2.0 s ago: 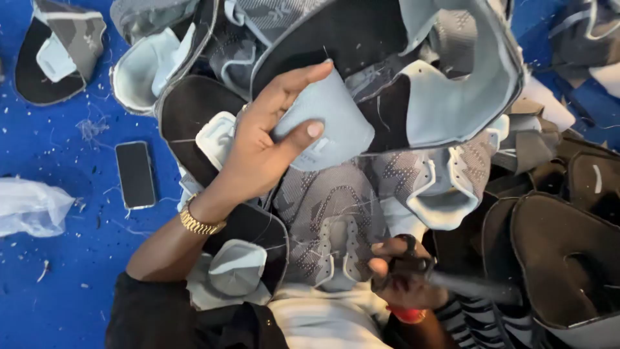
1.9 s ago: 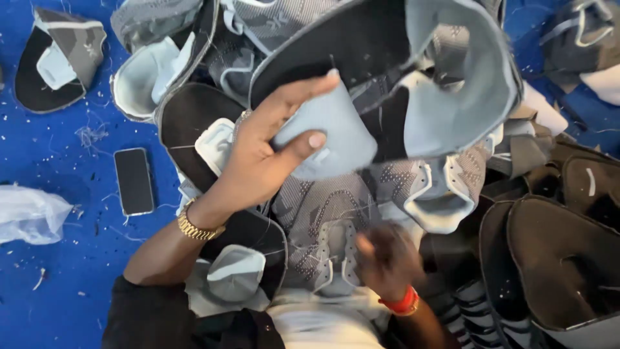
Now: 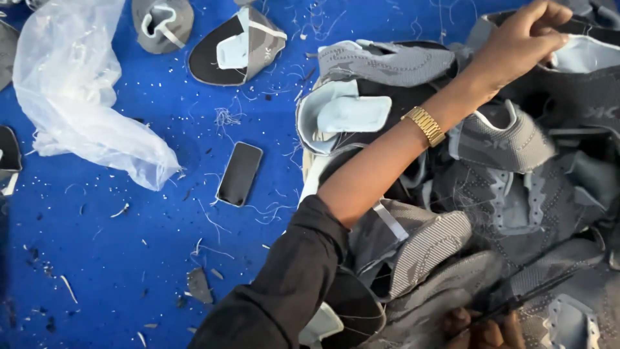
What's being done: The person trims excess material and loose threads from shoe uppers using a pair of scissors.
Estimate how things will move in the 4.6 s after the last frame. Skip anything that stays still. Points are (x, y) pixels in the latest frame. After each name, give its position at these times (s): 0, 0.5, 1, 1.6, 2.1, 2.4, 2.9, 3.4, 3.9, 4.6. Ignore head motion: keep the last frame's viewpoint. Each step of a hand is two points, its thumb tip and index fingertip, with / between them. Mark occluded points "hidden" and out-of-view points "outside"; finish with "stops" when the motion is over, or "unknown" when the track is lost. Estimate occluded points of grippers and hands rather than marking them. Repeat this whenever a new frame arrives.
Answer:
black-handled scissors: hidden (450, 334) (432, 306) (456, 318) (531, 225) (536, 223) (528, 228) (454, 304) (436, 202) outside
grey knit shoe upper: (576, 82) (594, 146) (573, 120) (540, 83) outside (581, 68) (524, 80) (580, 140) (609, 169) (499, 295)
left hand: (562, 44)/(564, 24) (544, 114)/(552, 93) (505, 123)/(535, 96) (561, 10)/(536, 20) (577, 125)/(616, 99) (535, 44)/(522, 34) (452, 53)/(424, 2) (499, 8)/outside (542, 69)/(547, 54) (528, 247)/(549, 231)

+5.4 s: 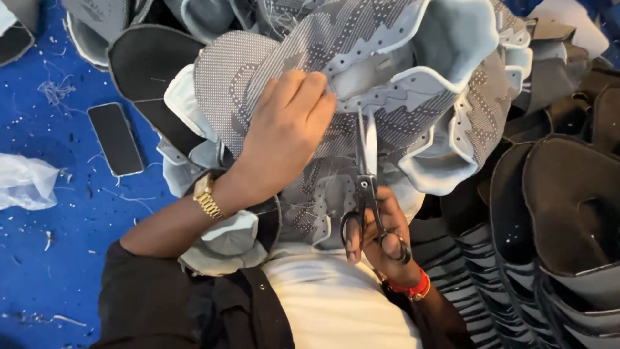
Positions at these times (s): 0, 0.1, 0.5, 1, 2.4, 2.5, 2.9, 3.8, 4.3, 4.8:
black-handled scissors: (367, 184) (360, 181) (368, 183) (349, 174) (354, 143) (364, 137) (359, 140) (386, 138) (397, 165) (350, 154)
grey knit shoe upper: (373, 73) (372, 73) (364, 75) (365, 72) (371, 72) (374, 69) (374, 70) (387, 70) (339, 54) (328, 60)
left hand: (320, 118)/(327, 97) (318, 119)/(326, 95) (321, 130)/(327, 110) (324, 120)/(325, 95) (332, 77)/outside (333, 79)/outside (333, 78)/outside (330, 92)/(322, 14) (328, 161)/(347, 136) (292, 115)/(325, 78)
right hand: (397, 240)/(365, 190) (396, 233)/(363, 188) (399, 236)/(369, 189) (385, 217)/(349, 179) (386, 197)/(356, 148) (391, 191)/(359, 143) (391, 192)/(357, 143) (347, 175)/(387, 148) (347, 196)/(396, 175) (378, 201)/(354, 156)

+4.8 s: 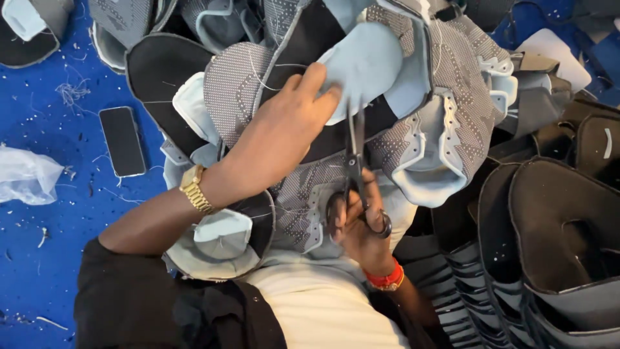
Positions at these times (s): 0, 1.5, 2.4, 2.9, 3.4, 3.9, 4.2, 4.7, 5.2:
black-handled scissors: (355, 167) (335, 166) (343, 176) (365, 143) (364, 134) (363, 119) (362, 118) (365, 126) (362, 120)
grey knit shoe upper: (341, 78) (339, 71) (355, 68) (360, 73) (357, 75) (351, 76) (353, 74) (351, 73) (347, 74)
left hand: (303, 126)/(337, 94) (305, 104)/(298, 100) (356, 77)/(366, 72) (361, 49)/(362, 38) (364, 48)/(360, 37) (344, 59)/(354, 46) (347, 56)/(366, 36) (345, 60)/(362, 25) (344, 63)/(360, 15)
right hand: (379, 212)/(357, 169) (369, 204)/(341, 172) (359, 223)/(347, 185) (387, 191)/(364, 153) (380, 180)/(359, 145) (387, 164)/(363, 127) (383, 161)/(361, 126) (388, 167)/(365, 137) (384, 161)/(363, 129)

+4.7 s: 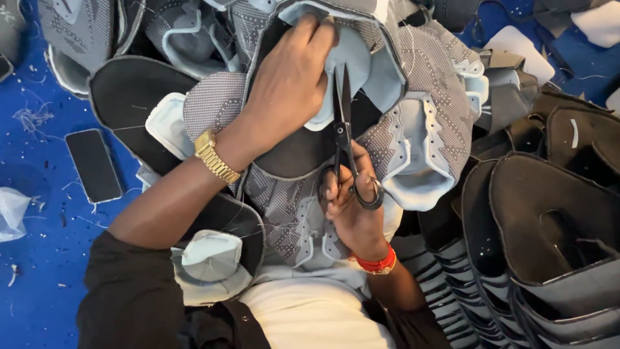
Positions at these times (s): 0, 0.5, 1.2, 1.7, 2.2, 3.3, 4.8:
black-handled scissors: (343, 134) (340, 129) (348, 141) (338, 135) (354, 145) (382, 152) (335, 210)
grey knit shoe upper: (325, 82) (321, 84) (316, 83) (320, 86) (322, 80) (341, 88) (335, 86)
left hand: (317, 70)/(330, 35) (317, 73)/(328, 25) (315, 69)/(326, 60) (309, 67)/(322, 49) (314, 55)/(318, 43) (337, 102)/(348, 17) (315, 133)/(308, 130)
right hand: (369, 174)/(344, 144) (365, 168)/(342, 136) (371, 186)/(353, 147) (375, 170)/(345, 141) (360, 191)/(354, 148) (355, 191)/(382, 158) (360, 265)/(343, 212)

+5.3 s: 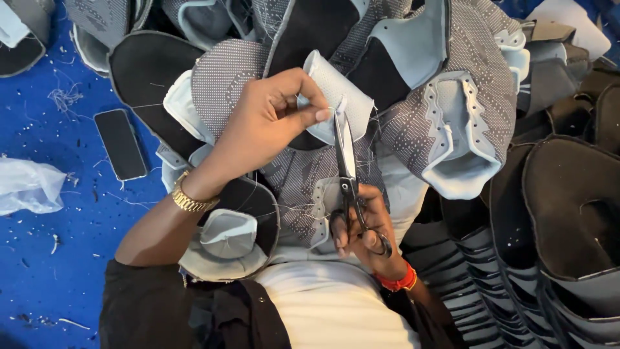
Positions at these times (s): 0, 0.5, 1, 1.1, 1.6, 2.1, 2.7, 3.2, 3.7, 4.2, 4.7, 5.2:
black-handled scissors: (348, 184) (351, 181) (344, 181) (345, 182) (345, 180) (391, 193) (366, 159) (353, 159) (354, 153) (377, 163) stops
grey knit shoe upper: (354, 58) (358, 56) (352, 56) (351, 56) (349, 57) (351, 59) (352, 52) (348, 42) (345, 43) (352, 37) (355, 44) (341, 47)
left hand: (324, 114)/(317, 112) (325, 119)/(331, 110) (326, 110)/(320, 108) (326, 110)/(318, 108) (322, 111)/(316, 108) (335, 121)/(351, 100) (324, 118)/(329, 102) (309, 105)/(312, 83) (309, 109)/(311, 87) (332, 125)/(342, 112) (337, 134)/(345, 68) (331, 139)/(346, 59)
right hand: (374, 237)/(353, 189) (384, 229)/(354, 187) (376, 229)/(351, 184) (377, 228)/(350, 186) (374, 230)/(352, 185) (363, 227)/(398, 187) (363, 203)/(375, 165) (326, 202)/(363, 155) (345, 193)/(368, 156) (370, 206)/(396, 166) (370, 209)/(392, 169) (375, 210)/(386, 173)

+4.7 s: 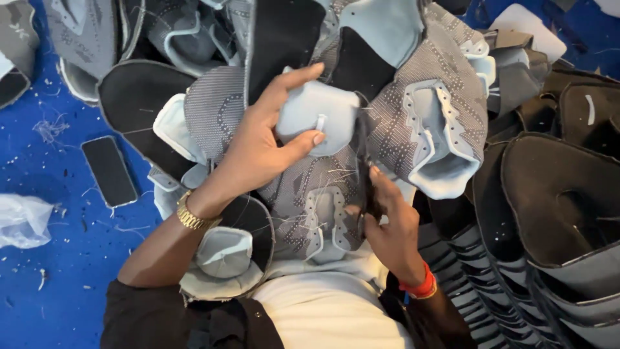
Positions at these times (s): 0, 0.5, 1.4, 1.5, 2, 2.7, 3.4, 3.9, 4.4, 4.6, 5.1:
black-handled scissors: (365, 170) (362, 171) (370, 155) (368, 154) (361, 156) (364, 104) (338, 94) (332, 86) (376, 83) (393, 82) (346, 151)
grey knit shoe upper: (329, 56) (316, 59) outside outside hidden hidden hidden hidden hidden hidden hidden
grey knit shoe upper: hidden hidden hidden hidden outside outside (269, 32) (239, 47) (333, 43) (305, 37) (289, 45)
left hand: (321, 139)/(322, 78) (315, 143)/(321, 70) outside outside outside outside (242, 27)/outside (217, 52)/outside (260, 62)/(267, 8) (246, 96)/(266, 86) (276, 91)/(273, 50)
right hand: (361, 211)/(378, 170) (366, 212)/(372, 174) (355, 191)/(377, 164) (358, 192)/(377, 165) (348, 187)/(379, 159) (394, 151)/(359, 98) (349, 145)/(334, 81) (353, 148)/(334, 92) (360, 125)/(366, 84) (380, 132)/(387, 99) (358, 210)/(341, 159)

